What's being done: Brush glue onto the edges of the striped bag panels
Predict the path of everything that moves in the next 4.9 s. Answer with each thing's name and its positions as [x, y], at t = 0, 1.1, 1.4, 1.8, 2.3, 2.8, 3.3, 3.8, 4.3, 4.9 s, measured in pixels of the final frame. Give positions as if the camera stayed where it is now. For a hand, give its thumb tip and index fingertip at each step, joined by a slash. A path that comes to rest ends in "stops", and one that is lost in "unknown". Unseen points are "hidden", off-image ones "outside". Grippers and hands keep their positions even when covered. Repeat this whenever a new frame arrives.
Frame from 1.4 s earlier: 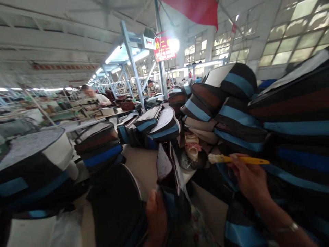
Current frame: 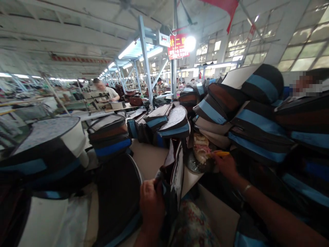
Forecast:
yellow-handled glue brush: [219, 154] [221, 173] [228, 165] [232, 169] [223, 155] [192, 158] [223, 157] [187, 179] [190, 151] [183, 149]
blue-striped bag panel with pale patterned lining: [170, 180] [183, 183] [183, 182] [184, 182] [184, 181] [184, 183] [178, 182] [167, 176] [169, 185] [171, 188]
left hand: [159, 183]/[158, 184] [188, 184]/[189, 189] [188, 184]/[188, 189] [186, 180]/[188, 184] [188, 186]/[192, 180] [194, 191]/[199, 186] [173, 181]/[175, 177] [168, 183]/[160, 171] [163, 172]/[164, 173] [163, 171]/[164, 171]
right hand: [212, 150]/[213, 154] [210, 170]/[210, 174] [212, 166]/[215, 170] [220, 169]/[223, 175] [211, 156]/[213, 162] [192, 160]/[199, 164] [222, 144]/[223, 152] [187, 165]/[186, 171] [185, 144]/[185, 150] [174, 149]/[174, 154]

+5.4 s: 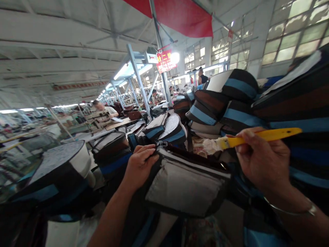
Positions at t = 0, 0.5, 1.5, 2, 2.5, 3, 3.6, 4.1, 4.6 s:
yellow-handled glue brush: [246, 140] [210, 175] [186, 164] [194, 172] [192, 180] [189, 162] [198, 151] [176, 213] [166, 165]
blue-striped bag panel with pale patterned lining: [186, 182] [181, 185] [173, 191] [173, 192] [173, 189] [173, 188] [173, 193] [157, 195] [160, 199]
right hand: [237, 132]/[237, 137] [213, 165]/[216, 171] [178, 167]/[181, 172] [183, 182]/[182, 181] [189, 184]/[190, 186] [178, 167]/[186, 172] [190, 154]/[194, 158] [169, 225]/[176, 224] [157, 163]/[161, 170]

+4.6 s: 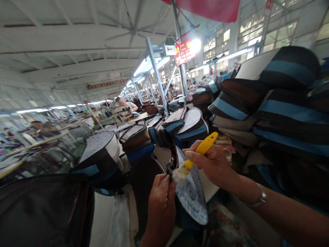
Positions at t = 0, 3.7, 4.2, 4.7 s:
yellow-handled glue brush: [196, 156] [233, 146] [233, 148] [238, 153]
blue-striped bag panel with pale patterned lining: [186, 189] [176, 113] stops
black bag panel with blue stripe: [145, 192] hidden hidden [185, 175]
right hand: [187, 153]/[189, 160] [226, 146]/[225, 146] [227, 149]/[228, 150] [230, 150]/[234, 154]

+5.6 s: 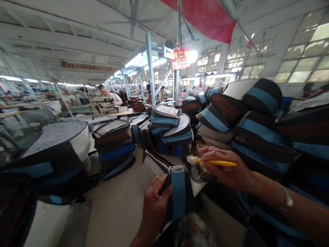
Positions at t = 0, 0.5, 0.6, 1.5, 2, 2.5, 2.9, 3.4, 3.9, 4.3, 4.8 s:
yellow-handled glue brush: [211, 162] [210, 159] [208, 160] [199, 151] [172, 192] [170, 165] [157, 182] [219, 155] [226, 172] [202, 181] [189, 164]
black bag panel with blue stripe: [170, 185] [168, 188] [168, 186] [166, 183] [151, 184] [145, 207] [142, 214] [151, 199] [149, 201] [147, 194] [147, 197]
left hand: [173, 185]/[173, 178] [169, 188]/[171, 177] [172, 191]/[176, 179] [162, 197]/[166, 187] [142, 201]/[140, 187] [138, 190]/[144, 181] [137, 188]/[143, 179] [117, 180]/[123, 173] [135, 209]/[134, 190] [162, 210]/[163, 197] [152, 203]/[156, 203]
right hand: [204, 166]/[201, 166] [204, 161]/[203, 162] [201, 163]/[200, 164] [192, 151]/[193, 156] [171, 182]/[169, 188] [162, 164]/[161, 169] [144, 178]/[139, 180] [211, 152]/[211, 153] [220, 168]/[219, 169] [196, 177]/[196, 181] [180, 166]/[179, 168]

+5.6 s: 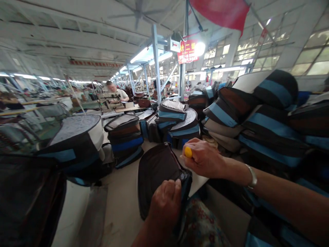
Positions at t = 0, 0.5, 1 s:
yellow-handled glue brush: [187, 154] [186, 159] [175, 181]
black bag panel with blue stripe: [164, 180] [162, 177] [159, 185]
left hand: [175, 188]/[180, 184] [169, 185]/[174, 179] [138, 177]/[136, 176]
right hand: [182, 158]/[189, 164] [186, 154]/[190, 159] [177, 169]/[178, 175]

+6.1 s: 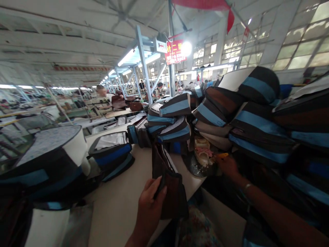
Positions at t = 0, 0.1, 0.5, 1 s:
black bag panel with brown stripe: [169, 184] [170, 182] [176, 178] [176, 178]
left hand: [165, 188]/[166, 179] [167, 185]/[169, 177] [180, 181]/[182, 174] [179, 182]/[181, 173]

